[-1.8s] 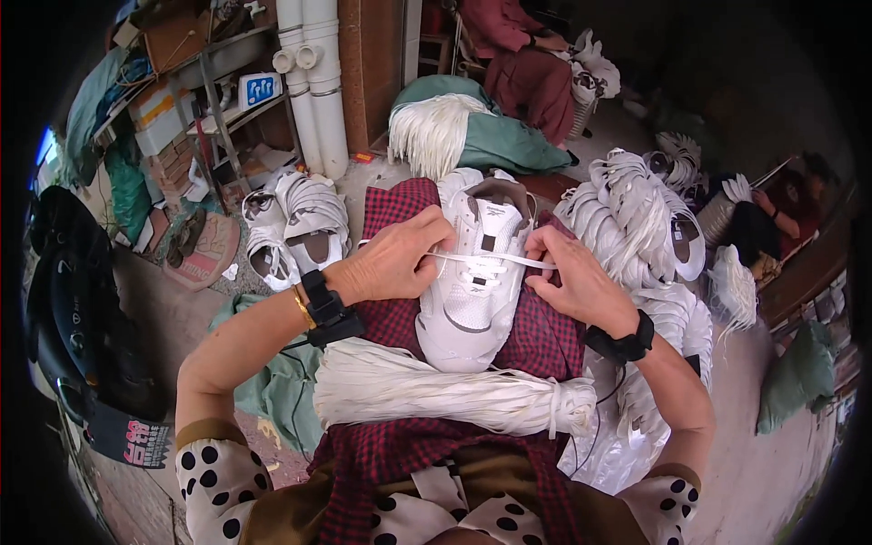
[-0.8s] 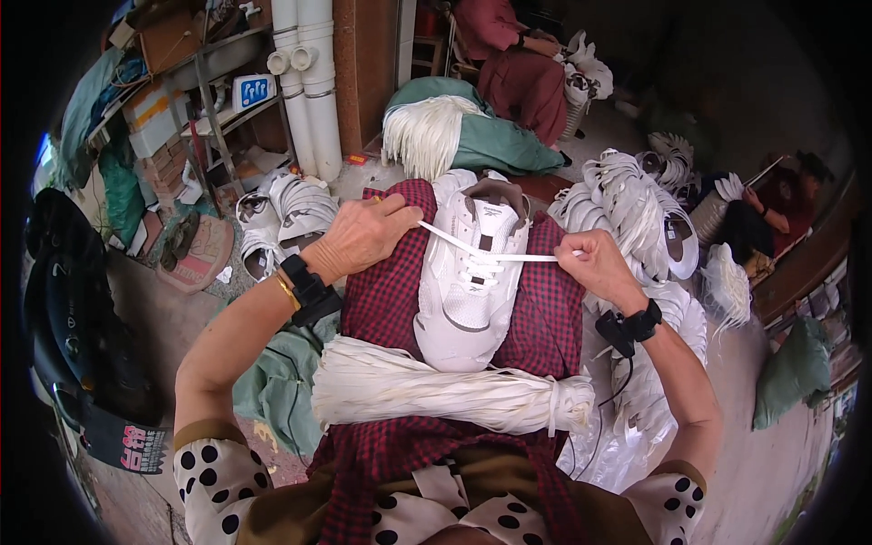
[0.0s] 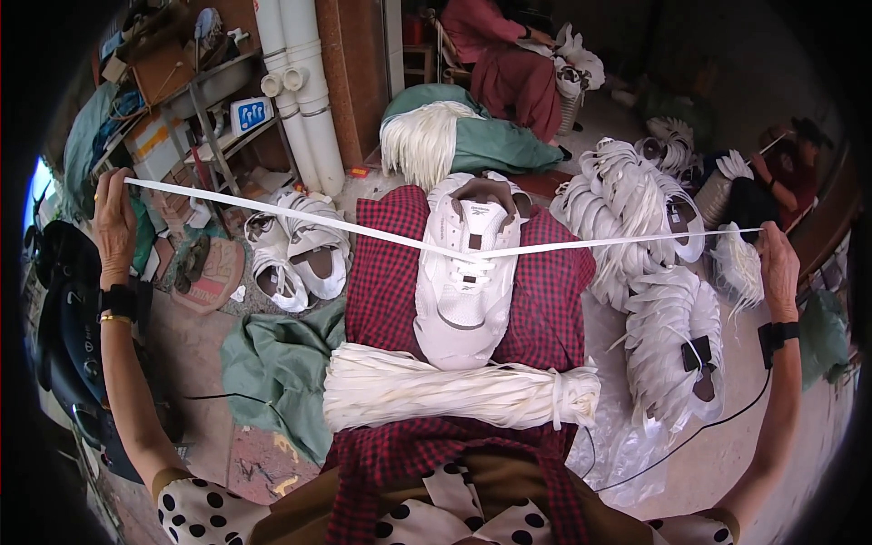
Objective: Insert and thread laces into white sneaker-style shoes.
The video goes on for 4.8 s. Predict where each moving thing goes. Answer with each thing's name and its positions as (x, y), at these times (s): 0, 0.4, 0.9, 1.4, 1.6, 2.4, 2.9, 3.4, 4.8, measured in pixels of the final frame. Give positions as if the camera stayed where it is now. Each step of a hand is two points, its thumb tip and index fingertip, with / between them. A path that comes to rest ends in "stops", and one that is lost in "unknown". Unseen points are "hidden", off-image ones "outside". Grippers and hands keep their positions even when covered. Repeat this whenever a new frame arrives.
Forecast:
white sneaker upper: (467, 274) (467, 274) (467, 274) (468, 276) (468, 276) (431, 288) (439, 290) (449, 298) (468, 283)
white flat shoelace: (474, 256) (475, 264) (472, 259) (473, 260) (471, 261) (462, 267) (422, 262) (432, 271) (471, 272)
left hand: (126, 185)/(130, 166) (213, 169)/(226, 144) (441, 245)/(451, 237) (440, 249)/(444, 239) (444, 246)/(446, 238) (393, 240)/(424, 220) (425, 243)/(433, 213) (426, 256)/(423, 229) (458, 245)/(455, 244)
right hand: (769, 241)/(767, 229) (697, 242)/(694, 226) (506, 251)/(506, 248) (509, 257)/(508, 256) (509, 256)/(505, 252) (466, 222)/(449, 215) (428, 233)/(436, 203) (438, 255)/(443, 220) (476, 213)/(471, 216)

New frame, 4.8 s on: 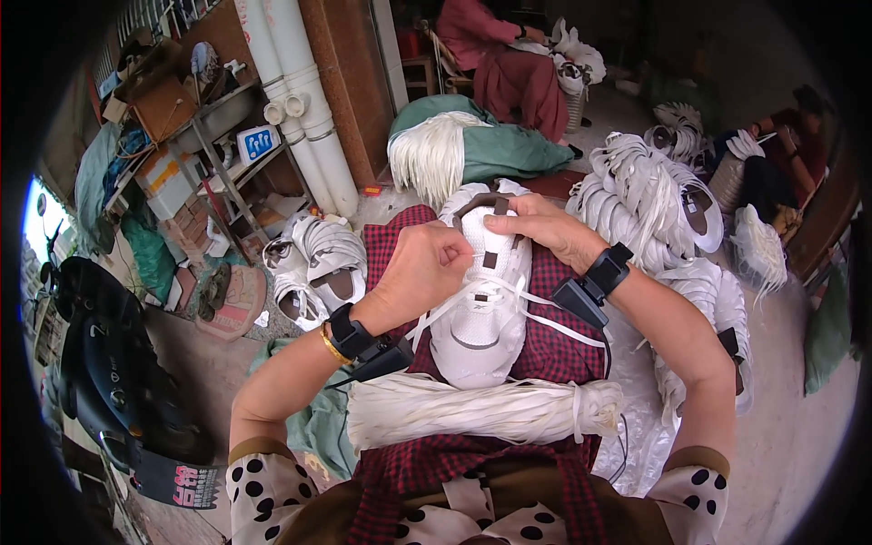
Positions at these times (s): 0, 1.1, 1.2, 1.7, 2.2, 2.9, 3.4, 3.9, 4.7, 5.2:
white flat shoelace: (484, 283) (492, 282) (488, 282) (489, 281) (489, 281) (510, 269) (519, 273) (520, 270) (526, 278) (531, 275)
left hand: (469, 257)/(466, 256) (483, 263)/(483, 255) (480, 268)/(476, 260) (477, 256)/(477, 219) (481, 264)/(517, 208) (491, 248)/(515, 206) (491, 260)/(486, 258) (495, 272)/(500, 269) stops
right hand: (484, 223)/(481, 226) (488, 226)/(481, 227) (493, 228)/(483, 227) (501, 228)/(487, 227) (518, 253)/(523, 236) (622, 226)/(624, 219) (556, 261)/(549, 228) (527, 283)/(516, 248) (533, 262)/(530, 260) (531, 267)/(541, 265)

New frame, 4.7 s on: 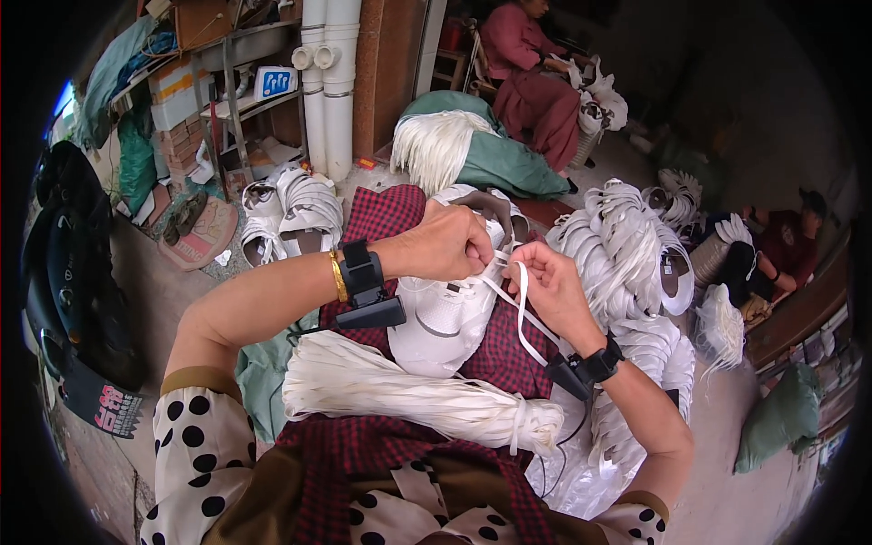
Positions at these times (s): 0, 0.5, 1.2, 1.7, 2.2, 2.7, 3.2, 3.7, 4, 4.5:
white flat shoelace: (499, 283) (503, 283) (499, 282) (468, 258) (470, 260) (478, 269) (473, 271) stops
left hand: (474, 266)/(476, 266) (476, 270)/(481, 268) (475, 263)/(473, 263) (357, 186)/(359, 184) (454, 202)/(462, 198) (484, 234)/(476, 223) (485, 225)/(493, 228) (455, 264)/(493, 231) (454, 265)/(491, 229) (456, 259)/(486, 208)
right hand: (510, 270)/(507, 267) (506, 275)/(515, 276) (494, 278)/(500, 251) (489, 228)/(482, 216) (504, 194)/(493, 206) (502, 262)/(500, 261) (495, 261)/(496, 263) (484, 261)/(482, 262) (485, 265)/(490, 264) (477, 257)/(483, 265)

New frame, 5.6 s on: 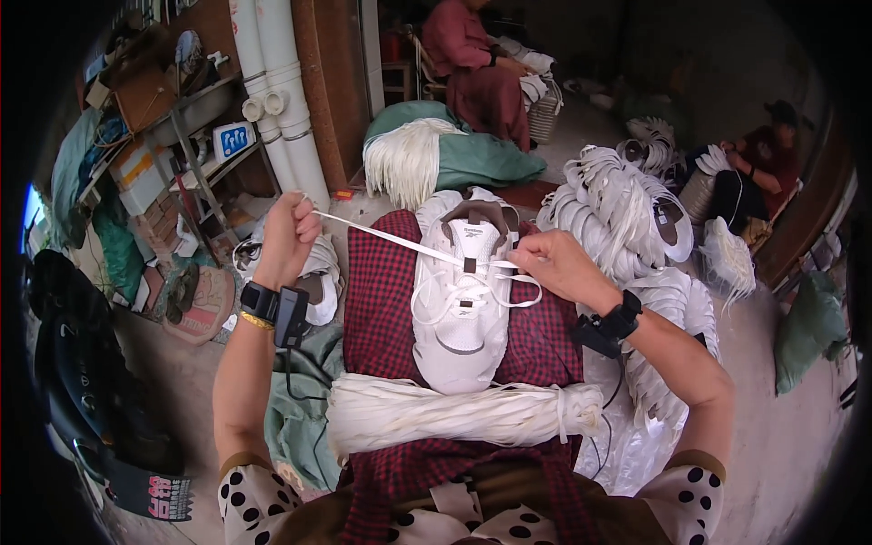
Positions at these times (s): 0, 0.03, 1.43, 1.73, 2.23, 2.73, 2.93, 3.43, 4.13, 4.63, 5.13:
left hand: (308, 198)/(302, 207) (281, 201)/(274, 212) (437, 306)/(432, 265) (433, 276)/(423, 265) (389, 253)/(381, 268) (435, 285)/(440, 266) (444, 287)/(442, 274) (436, 277)/(448, 265) (417, 261)/(408, 260) (415, 272)/(426, 252) (262, 225)/(263, 215)
right hand: (513, 253)/(525, 261) (522, 247)/(534, 257) (485, 281)/(516, 275) (485, 284)/(517, 278) (494, 274)/(503, 266) (496, 265)/(513, 270) (492, 267)/(511, 272) (504, 254)/(520, 273) (536, 263)/(548, 270) (507, 271)/(508, 256) (623, 257)/(622, 250)

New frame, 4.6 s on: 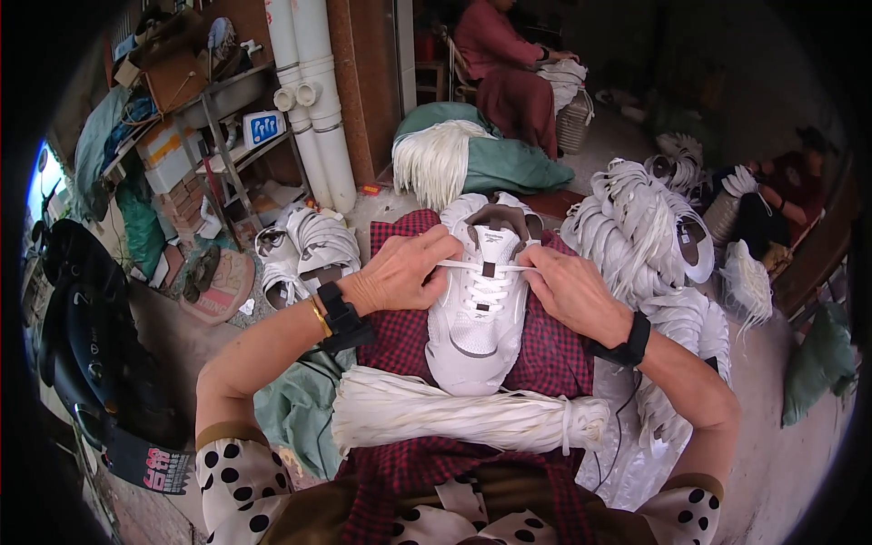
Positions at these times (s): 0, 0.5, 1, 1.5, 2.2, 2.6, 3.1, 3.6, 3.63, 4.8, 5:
left hand: (437, 270)/(451, 252) (289, 209)/(291, 199) (178, 177)/(180, 159) (454, 224)/(458, 219) (454, 252)/(455, 250) (457, 261)/(462, 254) (456, 249)/(478, 243) (468, 250)/(454, 248) (471, 249)/(453, 248) (534, 224)/(530, 230) (452, 183)/(453, 186)
right hand: (529, 278)/(532, 263) (645, 276)/(645, 269) (781, 270)/(781, 260) (531, 254)/(534, 252) (518, 267)/(517, 259) (514, 268)/(510, 252) (529, 270)/(520, 254) (511, 272)/(523, 269) (511, 272)/(527, 271) (512, 240)/(501, 239) (557, 212)/(547, 228)

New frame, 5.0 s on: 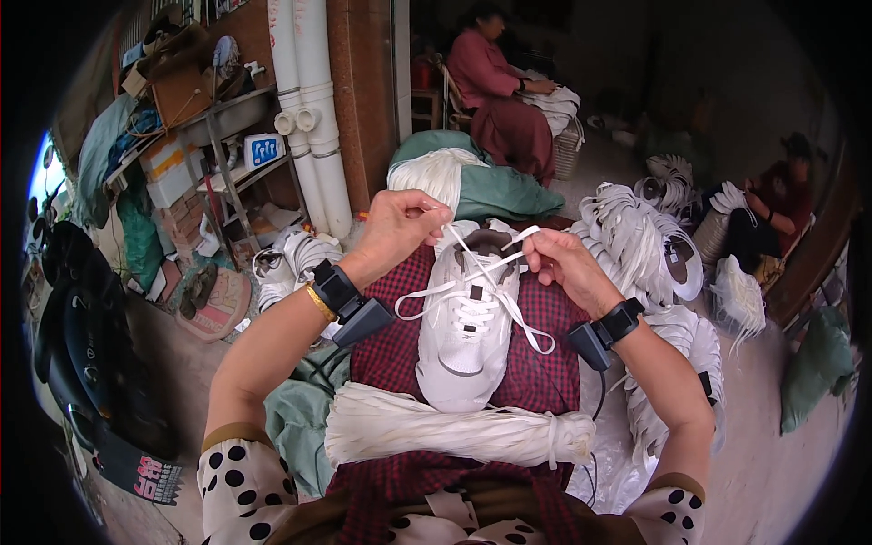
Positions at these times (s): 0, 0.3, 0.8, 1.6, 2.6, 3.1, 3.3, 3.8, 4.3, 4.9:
white flat shoelace: (480, 282) (477, 280) (473, 285) (479, 285) (473, 289) (471, 293) (471, 297) (470, 297) (475, 292) (498, 292)
left hand: (440, 211)/(441, 214) (346, 227)/(346, 221) (422, 269)/(431, 256) (324, 232)/(327, 220) (443, 264)/(451, 258) (439, 265)/(444, 256) (455, 263)/(460, 249) (443, 277)/(436, 261) (450, 262)/(436, 257) (481, 273)/(484, 271)
right hand: (540, 237)/(531, 253) (621, 273)/(608, 285) (538, 285)/(535, 272) (663, 272)/(659, 266) (515, 283)/(517, 279) (508, 282)/(502, 265) (506, 280)/(501, 260) (472, 265)/(473, 255) (488, 253)/(488, 245) (512, 295)/(512, 270)

